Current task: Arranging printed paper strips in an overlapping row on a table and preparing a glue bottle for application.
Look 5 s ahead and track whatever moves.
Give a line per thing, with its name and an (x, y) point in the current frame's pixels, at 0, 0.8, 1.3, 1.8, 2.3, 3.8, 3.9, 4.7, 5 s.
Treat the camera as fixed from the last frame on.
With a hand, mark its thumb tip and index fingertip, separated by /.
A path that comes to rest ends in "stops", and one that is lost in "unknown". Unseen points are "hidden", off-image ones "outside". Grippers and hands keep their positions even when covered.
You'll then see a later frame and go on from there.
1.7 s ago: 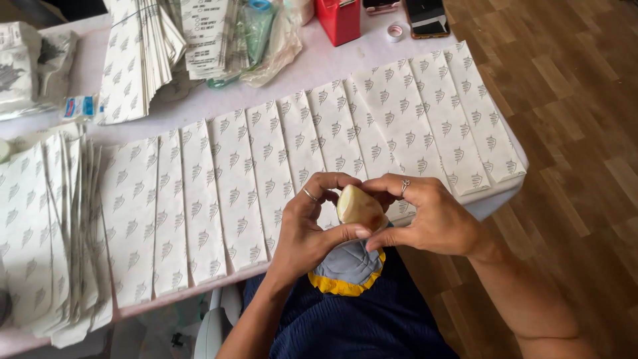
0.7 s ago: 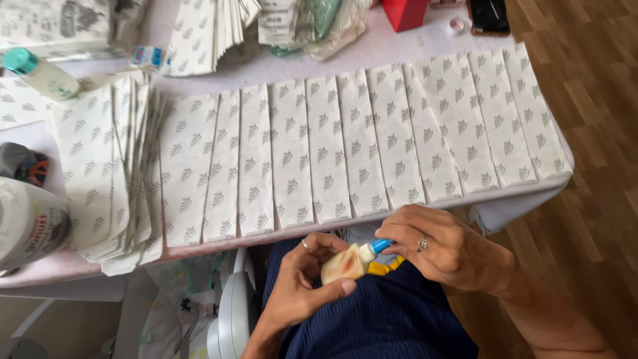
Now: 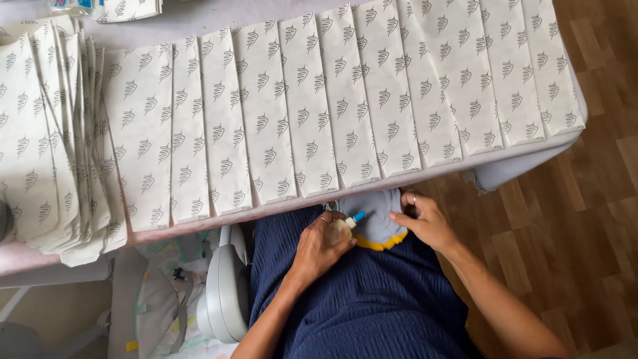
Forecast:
small glue bottle with red label: (341, 229) (351, 241) (350, 240) (340, 260) (339, 257) (344, 255) (344, 256) (343, 245) (342, 241)
blue nozzle cap: (357, 217) (366, 229) (369, 226) (361, 241) (358, 240) (369, 240) (369, 241) (359, 234) (362, 224)
gray cloth with yellow trim: (375, 221) (377, 245) (388, 239) (384, 258) (380, 256) (375, 241) stops
left hand: (354, 244)/(343, 220) (368, 251)/(359, 229) (368, 250)/(359, 230) (337, 232)/(355, 257) (339, 230)/(368, 257) (364, 266)/(357, 241) (361, 268)/(353, 242) (336, 235)/(342, 235) (351, 248)/(336, 226)
right hand: (388, 215)/(401, 215) (380, 217)/(371, 218) (392, 209)/(386, 206) (374, 224)/(366, 230) (367, 239)/(355, 226) (370, 244)/(368, 235) (375, 241)/(371, 240) (354, 223)/(371, 241) (350, 238)/(378, 246)

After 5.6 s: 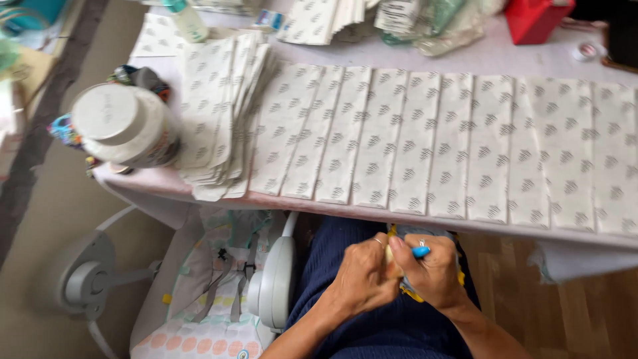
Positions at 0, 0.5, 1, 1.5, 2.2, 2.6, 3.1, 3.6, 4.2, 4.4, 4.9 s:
small glue bottle with red label: (390, 255) (330, 274) (340, 282) (359, 297) (376, 261) (396, 231) (367, 123) (396, 70) (405, 36) (408, 31) (412, 27)
blue nozzle cap: (420, 252) (341, 268) (349, 272) (375, 282) (403, 244) (436, 200) (508, 25) (499, 32) outside stops
translucent plastic bottle of glue: (488, 6) (488, 6) (488, 6) (488, 6) (488, 6) (488, 6) (488, 6) (488, 6) outside outside (469, 21)
left hand: (398, 257)/(378, 265) (358, 302)/(360, 273) (353, 273)/(335, 268) (356, 342)/(371, 318) (405, 299)/(388, 296) (411, 262)/(413, 256) (369, 132)/(378, 117) (409, 93)/(394, 65) (412, 57)/(405, 27) (413, 56)/(400, 22) (505, 19)/outside
right hand: (396, 239)/(423, 267) (328, 262)/(366, 263) (331, 265)/(370, 265) (379, 316)/(372, 287) (386, 271)/(396, 251) (420, 228)/(410, 214) (490, 49)/(497, 39) (482, 58)/(488, 33) outside outside outside

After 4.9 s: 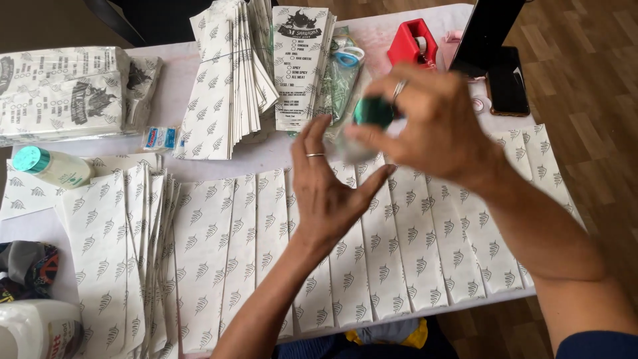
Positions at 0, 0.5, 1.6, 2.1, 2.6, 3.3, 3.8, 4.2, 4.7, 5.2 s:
small glue bottle with red label: (307, 145) (307, 153) (307, 153) (307, 153) (307, 153) (339, 211) (365, 277) (366, 285) (368, 284) (372, 285)
translucent plastic bottle of glue: (359, 138) (381, 294) (347, 239) (338, 199) (369, 148) (383, 150) (406, 245) (407, 256) (409, 253) (413, 250)
teal screw lid: (373, 112) (399, 296) (412, 133) (397, 136) hidden hidden (393, 139) stops
left hand: (388, 164)/(325, 117) (403, 307)/(406, 290) (374, 282)/(367, 241) (371, 234)/(339, 162) (300, 153)/(284, 129) (356, 223)/(337, 189) (373, 287)/(364, 255) (377, 295)/(363, 262) (382, 295)/(363, 259) (388, 298)/(367, 259)
right hand: (343, 122)/(369, 109) (380, 328)/(378, 304) (405, 150)/(416, 113) (390, 151)/(386, 133) (356, 184)/(369, 133) (373, 178)/(374, 135) (401, 260)/(391, 238) (434, 254)/(392, 255) (433, 257)/(390, 260) (433, 257)/(392, 263)

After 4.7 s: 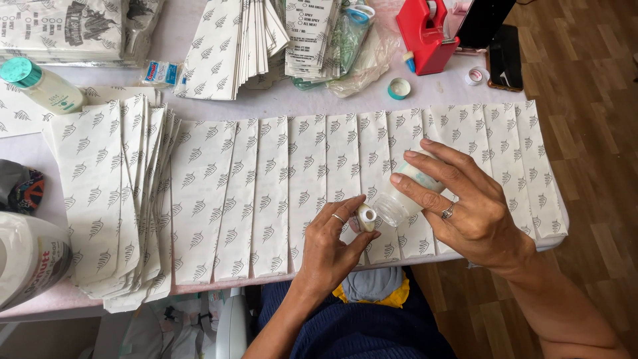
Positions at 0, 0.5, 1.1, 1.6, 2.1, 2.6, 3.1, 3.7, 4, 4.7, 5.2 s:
translucent plastic bottle of glue: (407, 191) (411, 189) (410, 191) (390, 199) (390, 201) (393, 200) stops
left hand: (377, 232)/(363, 195) (383, 233)/(367, 195) (379, 234)/(365, 196) (365, 236)/(355, 203) stops
right hand: (434, 182)/(397, 177) (436, 176)/(400, 176) (435, 177)/(401, 178) (416, 190)/(381, 187) (420, 191)/(381, 188) (423, 192)/(387, 186) (423, 192)/(388, 187) (421, 189)/(389, 185) stops

